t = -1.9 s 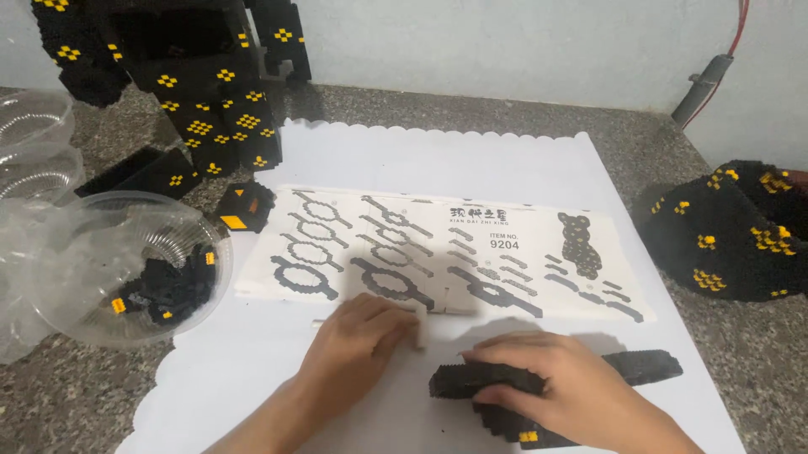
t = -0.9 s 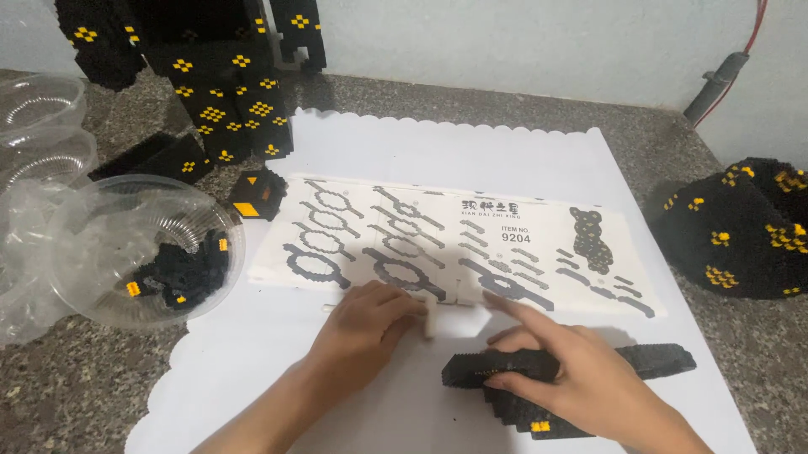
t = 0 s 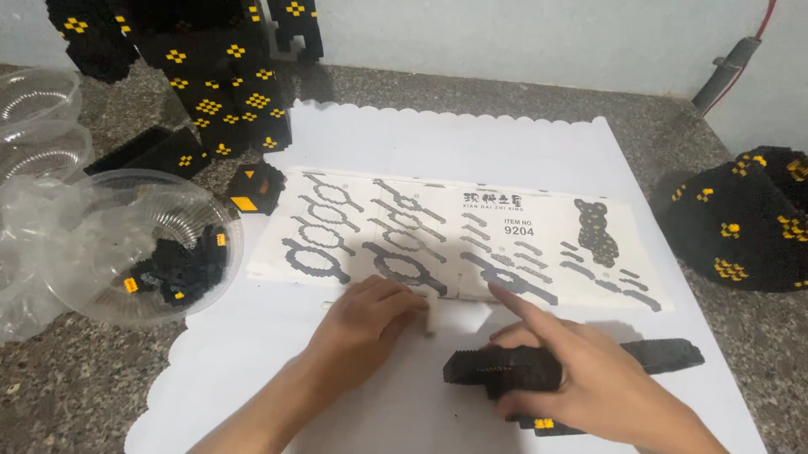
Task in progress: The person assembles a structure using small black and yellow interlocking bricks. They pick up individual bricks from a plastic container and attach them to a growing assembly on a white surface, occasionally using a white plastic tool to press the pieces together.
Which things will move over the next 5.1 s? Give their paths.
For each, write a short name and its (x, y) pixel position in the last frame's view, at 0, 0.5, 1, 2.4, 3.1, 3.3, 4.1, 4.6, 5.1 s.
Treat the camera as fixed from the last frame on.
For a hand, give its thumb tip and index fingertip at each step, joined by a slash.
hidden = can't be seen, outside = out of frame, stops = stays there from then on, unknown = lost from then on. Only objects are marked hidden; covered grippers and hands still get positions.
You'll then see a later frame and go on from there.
small white plastic mallet: (429, 313) (430, 309) (352, 303) stops
small black brick: hidden hidden hidden hidden (259, 275) (283, 278) (447, 290) (517, 330) (527, 315)
left hand: (414, 311)/(421, 310) (417, 312)/(423, 307) (193, 238)/(229, 227) (208, 266)/(211, 253) (246, 266)/(275, 264) (277, 275)/(292, 271) (475, 302)/(480, 285) (506, 313)/(505, 309) (469, 286)/(481, 293)
right hand: (503, 413)/(491, 287) (505, 421)/(484, 361) (506, 419)/(487, 344) (518, 387)/(491, 342) (516, 395)/(489, 342) (519, 394)/(491, 341) (510, 377)/(495, 332) (515, 347)/(501, 343) (529, 323)/(499, 334)

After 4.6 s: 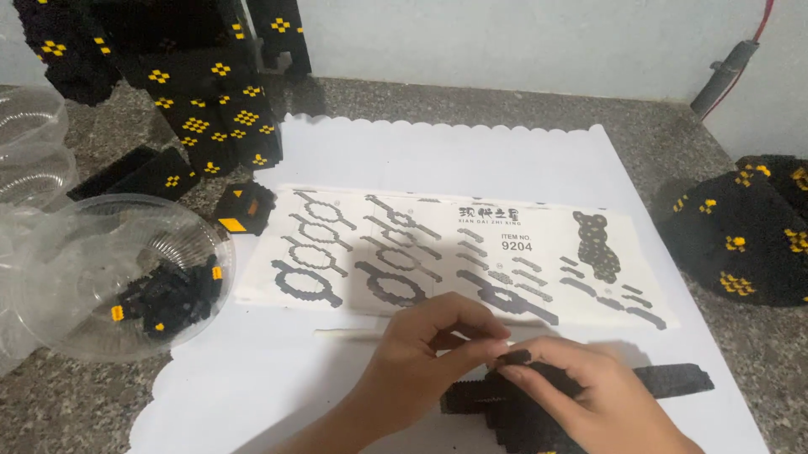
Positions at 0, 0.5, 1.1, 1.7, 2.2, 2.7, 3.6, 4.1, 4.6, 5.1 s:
small black brick: (513, 359) (523, 342) (510, 350) (512, 345) (516, 343) (515, 342) (504, 363) (508, 367) stops
left hand: (500, 344)/(498, 340) (460, 316)/(473, 321) (500, 354)/(490, 349) (439, 303)/(462, 301) (439, 298)/(456, 290) (487, 408)/(471, 389) (472, 389)/(461, 367) stops
right hand: (511, 376)/(497, 370) (525, 353)/(495, 362) (530, 362)/(542, 399) (520, 354)/(493, 337) (521, 352)/(498, 342) (521, 356)/(503, 337) (524, 378)/(509, 371) (531, 378)/(511, 369) stops

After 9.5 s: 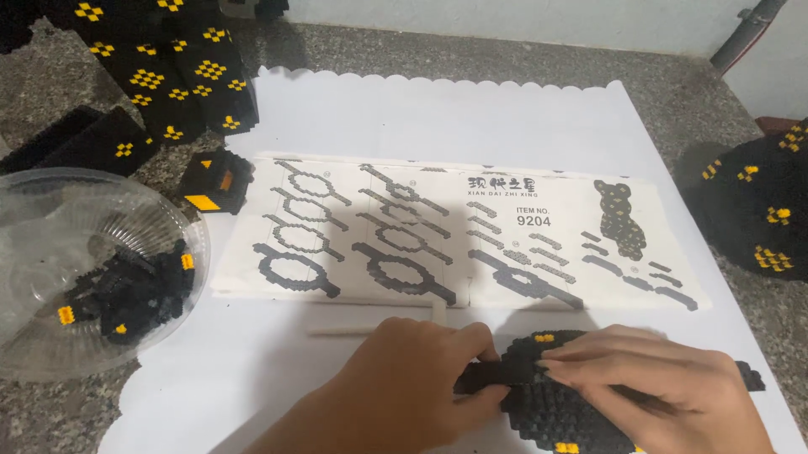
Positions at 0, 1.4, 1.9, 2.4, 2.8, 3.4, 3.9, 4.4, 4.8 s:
black and yellow brick assembly with long side arms: (576, 393) (586, 393) (591, 392) stops
small white plastic mallet: (438, 313) (438, 333) (511, 310) (561, 363) (583, 358) (576, 353) (572, 346) (528, 351) (459, 278)
small black brick: hidden (447, 298) (438, 288) (427, 278) stops
left hand: (499, 393)/(481, 368) (436, 331)/(433, 312) (490, 319)/(520, 319) (531, 367)/(578, 368) (555, 373)/(586, 359) (564, 373)/(565, 364) (536, 364)/(580, 346) (498, 367)/(518, 372) (452, 295)/(460, 283)
right hand: (574, 376)/(553, 374) (560, 393)/(544, 359) (554, 405)/(546, 360) (555, 407)/(535, 313) (551, 410)/(540, 307) (557, 407)/(545, 307) (558, 412)/(542, 314) (555, 409)/(535, 320) (554, 408)/(532, 321)

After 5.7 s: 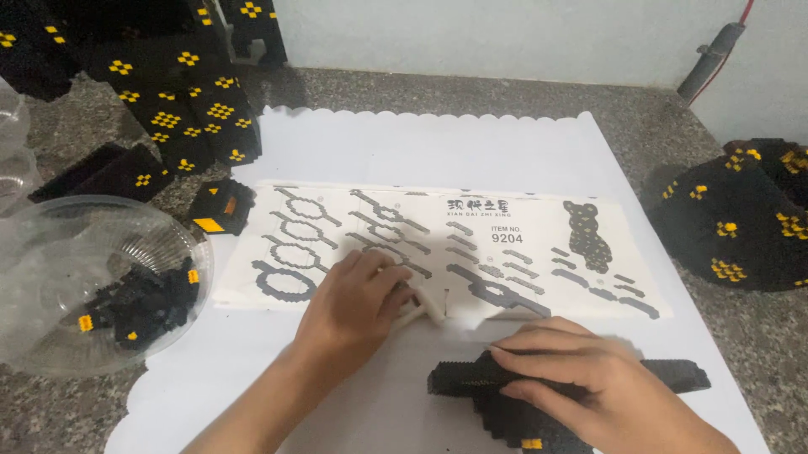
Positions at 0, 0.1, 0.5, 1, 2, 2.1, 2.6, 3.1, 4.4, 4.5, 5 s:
small black brick: (404, 286) (404, 287) (404, 287) (406, 286) (409, 272) (409, 270) (419, 274) (493, 364) (491, 379) (493, 381) hidden
left hand: (409, 292)/(409, 275) (402, 291)/(406, 267) (396, 290)/(404, 275) (395, 291)/(405, 275) (402, 277)/(418, 263) (399, 275)/(417, 262) (407, 280)/(427, 270) (483, 386)/(487, 354) (473, 408)/(464, 382) stops
right hand: (511, 393)/(489, 357) (513, 391)/(486, 358) (516, 393)/(488, 356) (499, 419)/(512, 337) (541, 429)/(522, 349) (533, 427)/(518, 349) (530, 432)/(504, 353) (515, 405)/(506, 363) (500, 399)/(498, 375) (501, 399)/(501, 381) (517, 409)/(499, 388)

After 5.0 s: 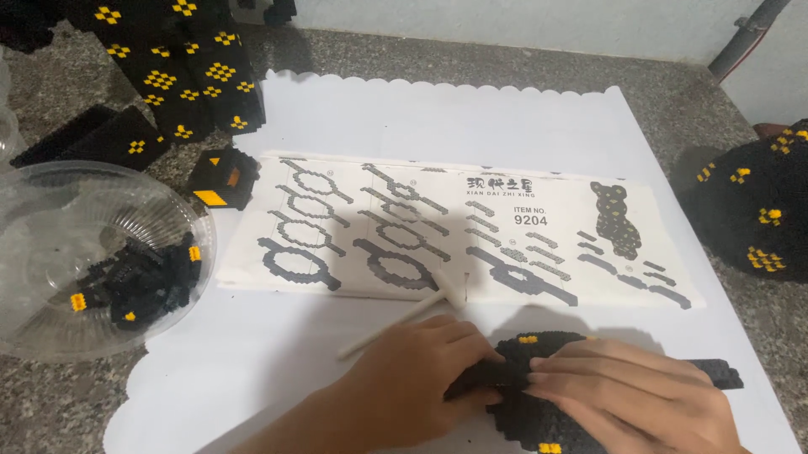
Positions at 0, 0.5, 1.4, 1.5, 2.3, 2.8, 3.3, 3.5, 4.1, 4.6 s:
black and yellow brick assembly with long side arms: (566, 392) (565, 392) (567, 392) (567, 392) (569, 369) (570, 363) stops
left hand: (498, 400)/(488, 369) (498, 398)/(493, 367) (498, 401)/(492, 368) (497, 400)/(488, 372) (483, 384)/(507, 360) (485, 382)/(507, 360) (482, 385)/(505, 360) (483, 380)/(507, 361) (495, 380)/(507, 361) (491, 380)/(510, 362)
right hand: (555, 405)/(534, 381) (554, 403)/(533, 382) (556, 412)/(532, 387) (554, 406)/(532, 389) (553, 405)/(541, 398) (556, 404)/(541, 397) (547, 411)/(543, 397) (539, 404)/(554, 401) (548, 415)/(544, 411) (555, 407)/(535, 400)

